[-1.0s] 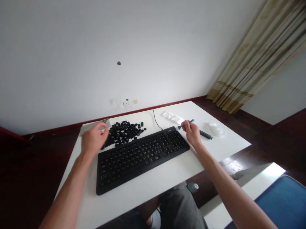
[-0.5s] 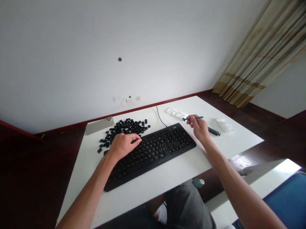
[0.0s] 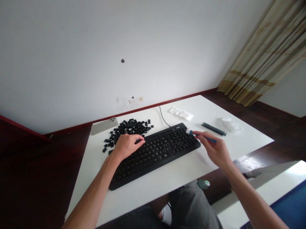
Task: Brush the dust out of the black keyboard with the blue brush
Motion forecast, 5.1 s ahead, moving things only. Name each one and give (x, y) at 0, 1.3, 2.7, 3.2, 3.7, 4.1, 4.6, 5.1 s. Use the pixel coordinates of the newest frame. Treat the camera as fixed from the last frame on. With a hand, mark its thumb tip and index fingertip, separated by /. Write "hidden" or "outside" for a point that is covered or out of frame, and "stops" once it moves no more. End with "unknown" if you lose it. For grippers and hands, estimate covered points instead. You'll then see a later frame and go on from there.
small blue brush: (201, 136) (179, 142) (183, 138) (169, 142) (168, 140) (171, 136) (168, 138) (171, 132)
right hand: (198, 136)/(193, 133) (177, 143)/(172, 141) (183, 138)/(177, 138) (167, 140)/(162, 140) (168, 139)/(162, 137) (170, 136)/(165, 135) (166, 137)/(162, 139) (167, 133)/(162, 133)

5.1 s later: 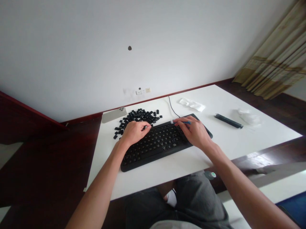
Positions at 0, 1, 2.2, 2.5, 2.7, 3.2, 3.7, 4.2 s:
small blue brush: (181, 122) (178, 108) (177, 110) (175, 107) (179, 104) (175, 113) (176, 111) (176, 117)
right hand: (177, 123)/(172, 123) (175, 108)/(176, 115) (174, 109)/(173, 116) (174, 106)/(174, 112) (177, 101)/(178, 109) (172, 109)/(177, 118) (174, 107)/(177, 116) (171, 112)/(178, 120)

